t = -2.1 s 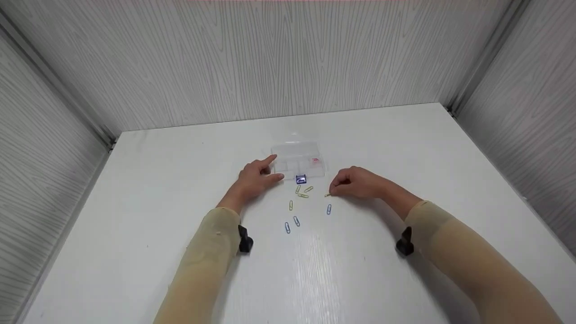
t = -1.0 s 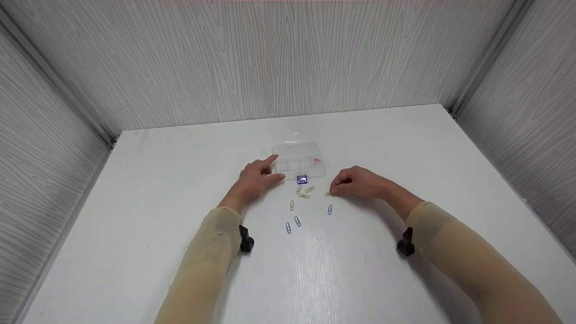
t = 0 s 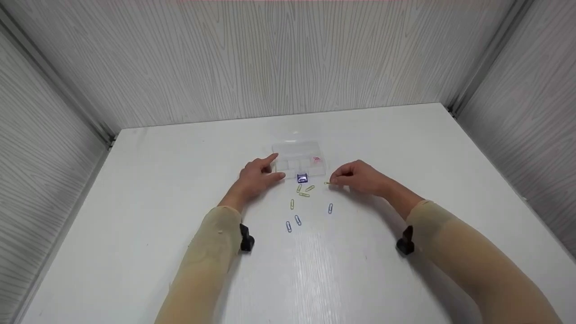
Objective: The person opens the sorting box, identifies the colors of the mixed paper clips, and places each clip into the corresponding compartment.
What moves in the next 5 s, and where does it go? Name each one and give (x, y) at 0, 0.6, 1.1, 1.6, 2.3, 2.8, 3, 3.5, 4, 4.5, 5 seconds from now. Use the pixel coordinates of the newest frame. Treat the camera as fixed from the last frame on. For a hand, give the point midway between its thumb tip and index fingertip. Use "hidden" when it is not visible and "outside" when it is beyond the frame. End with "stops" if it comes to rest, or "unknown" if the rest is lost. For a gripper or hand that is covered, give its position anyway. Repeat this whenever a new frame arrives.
yellow paper clip: (328, 183) (316, 163) (314, 172) hidden hidden hidden hidden hidden hidden hidden hidden
yellow paper clip: (311, 188) (311, 188) (311, 188) (311, 188) (311, 188) (311, 188) (310, 189) (308, 192) (310, 194) (312, 191) (312, 176)
right hand: (327, 177) (316, 159) (315, 164) (310, 180) (307, 183) (307, 185) (308, 186) (308, 188) (308, 188) (311, 186) (312, 173)

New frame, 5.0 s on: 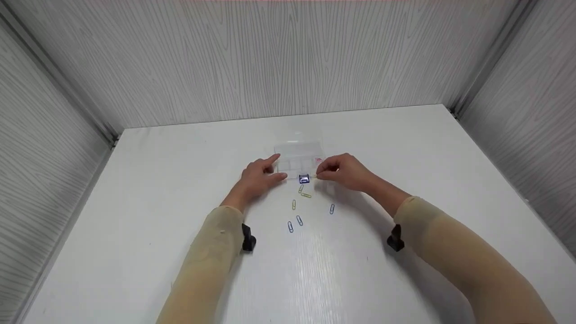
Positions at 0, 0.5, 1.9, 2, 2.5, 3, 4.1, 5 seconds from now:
yellow paper clip: (314, 176) (315, 163) hidden hidden hidden hidden hidden hidden
right hand: (314, 173) (315, 159) (307, 181) (306, 183) (303, 189) (302, 192) stops

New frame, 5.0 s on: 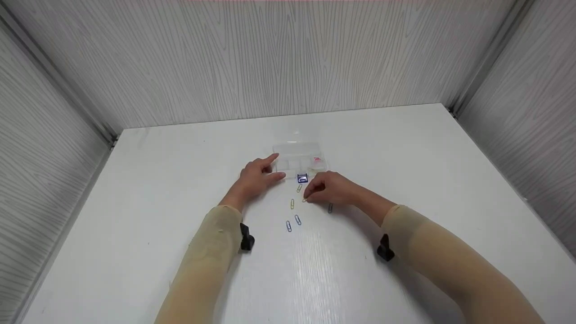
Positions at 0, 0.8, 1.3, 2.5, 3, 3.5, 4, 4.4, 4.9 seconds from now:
yellow paper clip: (305, 200) (305, 200) (305, 200) (306, 201) (306, 201) (306, 201) (311, 170) (314, 163) (315, 165)
right hand: (302, 195) (302, 195) (303, 196) (304, 196) (304, 197) (304, 194) (310, 165) (312, 156) (313, 157)

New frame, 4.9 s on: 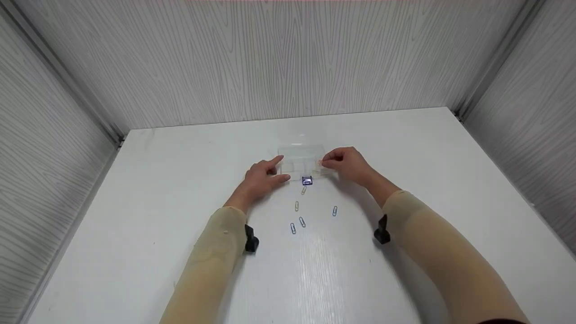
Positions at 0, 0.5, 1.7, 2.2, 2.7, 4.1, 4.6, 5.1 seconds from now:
right hand: (318, 159) (317, 159) (293, 196) (294, 200) (293, 201) stops

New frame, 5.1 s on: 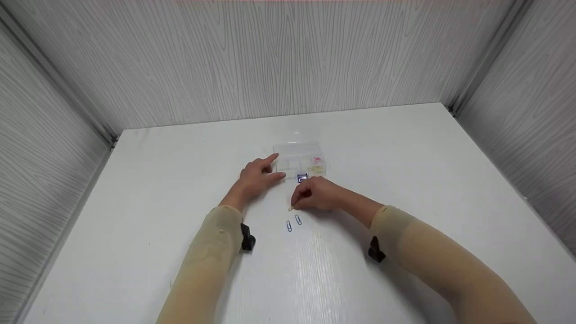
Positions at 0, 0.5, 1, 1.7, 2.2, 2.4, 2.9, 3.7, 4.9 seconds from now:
yellow paper clip: (291, 208) (291, 207) (302, 175) (312, 161) (314, 165) (314, 167) hidden hidden hidden
right hand: (290, 203) (290, 201) (301, 169) (310, 155) (313, 158) (313, 157) (301, 172) (297, 187) (301, 193)

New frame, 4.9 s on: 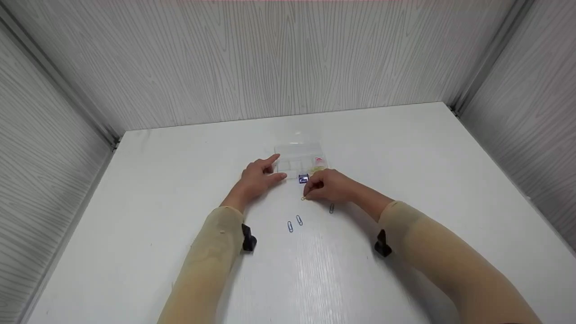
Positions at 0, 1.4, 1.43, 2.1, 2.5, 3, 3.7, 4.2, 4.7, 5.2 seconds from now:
yellow paper clip: (304, 198) (304, 198) (304, 198) (304, 199) (304, 198) (305, 199) (307, 188) (314, 168) stops
right hand: (302, 194) (302, 194) (302, 194) (302, 194) (301, 194) (301, 194) (304, 182) (312, 162) (315, 159) (318, 158)

